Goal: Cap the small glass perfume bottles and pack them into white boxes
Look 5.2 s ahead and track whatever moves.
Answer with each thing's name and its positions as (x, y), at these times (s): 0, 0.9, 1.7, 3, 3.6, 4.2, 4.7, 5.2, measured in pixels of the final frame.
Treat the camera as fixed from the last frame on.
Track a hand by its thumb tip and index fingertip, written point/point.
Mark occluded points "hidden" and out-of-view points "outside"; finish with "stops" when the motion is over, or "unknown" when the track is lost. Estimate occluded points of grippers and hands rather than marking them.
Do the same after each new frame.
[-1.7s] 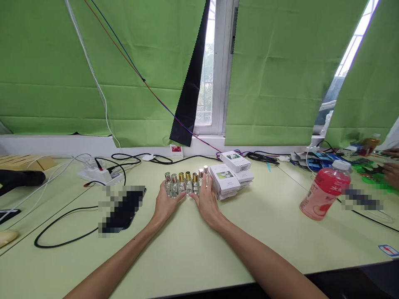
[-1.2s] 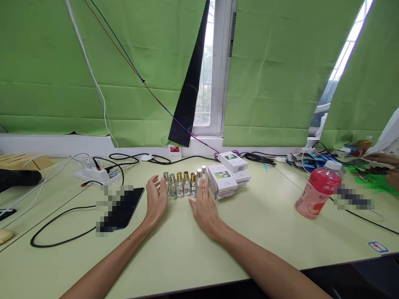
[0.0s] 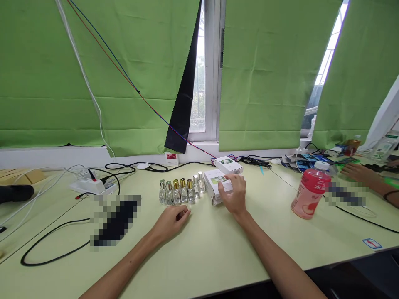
white box with green flower picture: (217, 184) (215, 182) (214, 183) (208, 185) (194, 207) (194, 203) (193, 203) (189, 204)
left hand: (190, 210)/(183, 222) (189, 212)/(188, 218) (189, 212)/(188, 219) (188, 209)/(189, 210) (192, 216)/(195, 201) (191, 215)/(185, 190) (192, 218)/(190, 199) (191, 214)/(184, 200)
right hand: (222, 182)/(224, 179) (208, 191)/(214, 178) (214, 187)/(212, 179) (209, 194)/(211, 179) (197, 204)/(198, 196) (203, 195)/(198, 200) (201, 198)/(200, 194) (201, 197)/(199, 185)

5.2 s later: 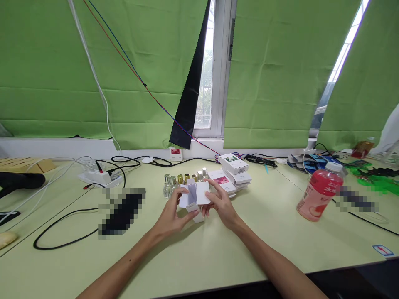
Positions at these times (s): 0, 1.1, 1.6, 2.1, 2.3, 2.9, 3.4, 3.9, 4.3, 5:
white box with green flower picture: (194, 199) (191, 203) (181, 205) stops
glass perfume bottle with silver cap: (204, 174) (204, 174) (204, 174) hidden hidden hidden hidden hidden hidden (205, 194)
glass perfume bottle with silver cap: (200, 176) (200, 176) (200, 176) (199, 185) (199, 190) (199, 196) (199, 195) (201, 192) (201, 185) (200, 183)
left hand: (195, 209)/(188, 195) (185, 200)/(184, 189) (182, 207)/(179, 194) (183, 210)/(181, 196) stops
right hand: (206, 192)/(203, 180) (213, 184)/(207, 191) (204, 187)/(201, 184) (201, 176)/(195, 176) (200, 180)/(197, 179) (199, 186)/(201, 186) (199, 186)/(201, 187) (205, 183)/(199, 182) (201, 172)/(197, 170) (208, 185)/(206, 185)

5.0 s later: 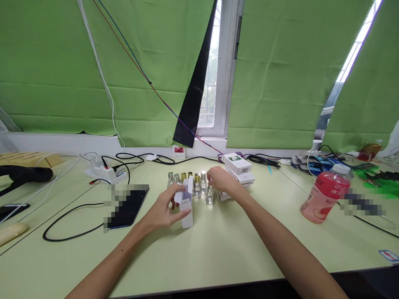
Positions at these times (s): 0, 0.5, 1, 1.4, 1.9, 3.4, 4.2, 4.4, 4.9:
white box with green flower picture: (186, 204) (186, 205) (187, 205) (184, 207) (182, 207) (186, 221) (188, 224) stops
glass perfume bottle with silver cap: (210, 192) (208, 196) (209, 202) (208, 201) (209, 200) (209, 190) (211, 194) stops
left hand: (188, 208)/(186, 194) (189, 208)/(187, 193) (188, 209)/(186, 194) (184, 200)/(181, 189) (180, 188)/(186, 182) (189, 199)/(196, 198) (197, 202)/(198, 202) (197, 203)/(193, 201) (198, 206)/(195, 193)
right hand: (211, 183)/(210, 183) (206, 187)/(209, 186) (200, 196)/(210, 191) (206, 201)/(207, 194) (208, 198)/(207, 188) (210, 186)/(211, 181) (208, 189)/(211, 186) (208, 189)/(211, 186) (208, 191)/(213, 189)

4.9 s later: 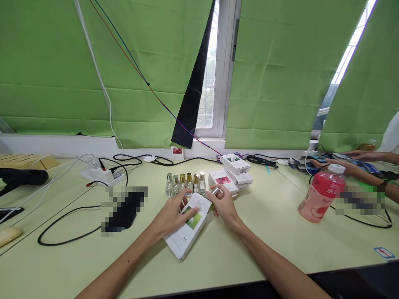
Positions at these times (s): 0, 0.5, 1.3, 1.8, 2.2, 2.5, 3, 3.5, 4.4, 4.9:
white box with green flower picture: (188, 225) (187, 230) (190, 218) (191, 218) (191, 214) (190, 213) (190, 212) (191, 210) (192, 208) (193, 206)
left hand: (197, 207)/(193, 194) (200, 230)/(201, 196) (197, 219)/(199, 199) (197, 225)/(198, 202) (195, 221)/(196, 199) (196, 220)/(195, 199) (196, 219)/(192, 202) (196, 216)/(190, 201) (196, 216)/(190, 200) (199, 212)/(194, 192)

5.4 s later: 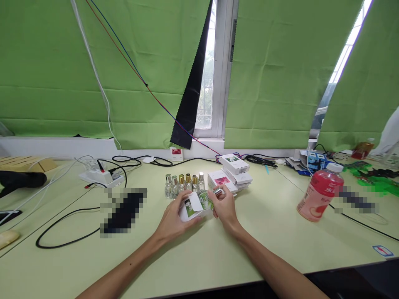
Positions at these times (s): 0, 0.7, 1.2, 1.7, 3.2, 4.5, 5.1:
right hand: (208, 189)/(214, 192) (206, 190)/(212, 194) (206, 191)/(212, 193) (206, 192)/(211, 195) (212, 186)/(212, 195) (212, 187)/(210, 199) (211, 189)/(208, 200)

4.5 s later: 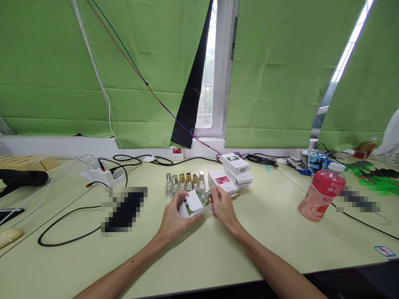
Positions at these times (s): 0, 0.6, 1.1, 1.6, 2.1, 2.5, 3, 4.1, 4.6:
right hand: (212, 186)/(211, 198) (212, 188)/(208, 199) (211, 189)/(205, 195) (209, 188)/(205, 197) (207, 189)/(203, 199) (206, 189)/(208, 196) (209, 188)/(212, 198) (205, 191)/(209, 201) (204, 193)/(205, 203)

